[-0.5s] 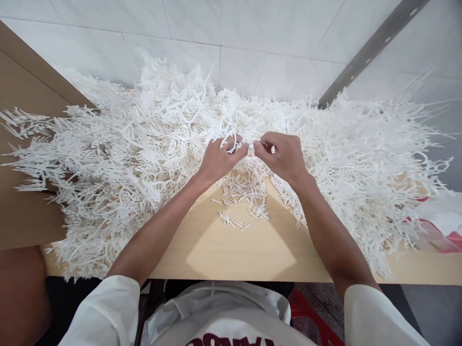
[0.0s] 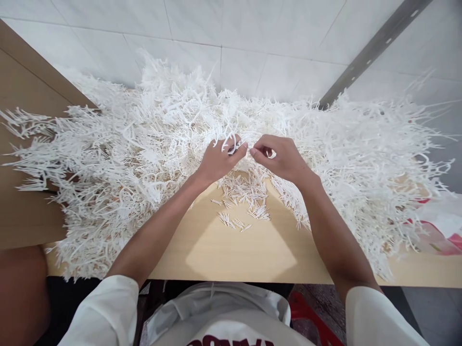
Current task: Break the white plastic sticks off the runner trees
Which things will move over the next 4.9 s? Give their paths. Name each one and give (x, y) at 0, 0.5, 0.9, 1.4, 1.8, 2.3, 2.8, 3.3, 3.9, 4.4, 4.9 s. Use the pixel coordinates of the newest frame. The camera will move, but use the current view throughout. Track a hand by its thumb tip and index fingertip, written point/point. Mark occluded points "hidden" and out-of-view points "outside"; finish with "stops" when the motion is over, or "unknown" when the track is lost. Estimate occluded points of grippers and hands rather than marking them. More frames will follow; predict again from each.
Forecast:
white plastic runner tree: (235, 145) (220, 135) (230, 141) (217, 137) (229, 140) (211, 132) (229, 140) (226, 138) (233, 145) (230, 141) (219, 135)
handful of white plastic sticks: (271, 153) (274, 148) (264, 148) (246, 204) (262, 149) (238, 208) (263, 152) (272, 154) (263, 155) (264, 151) (255, 179)
left hand: (242, 147)/(241, 143) (232, 127)/(223, 141) (242, 140)/(223, 150) (231, 129)/(220, 142) (243, 135)/(233, 147) (224, 123)/(219, 132) (244, 133)/(237, 144) (243, 132)/(235, 140) (252, 143)/(239, 154) (246, 134)/(238, 145) (233, 128)/(229, 143)
right hand: (251, 151)/(257, 158) (254, 142)/(245, 148) (243, 144)/(248, 153) (222, 204)/(228, 211) (260, 129)/(253, 144) (218, 196)/(227, 206) (242, 142)/(249, 153) (253, 143)/(255, 156) (247, 152)/(257, 159) (241, 145)/(245, 149) (239, 176)/(245, 184)

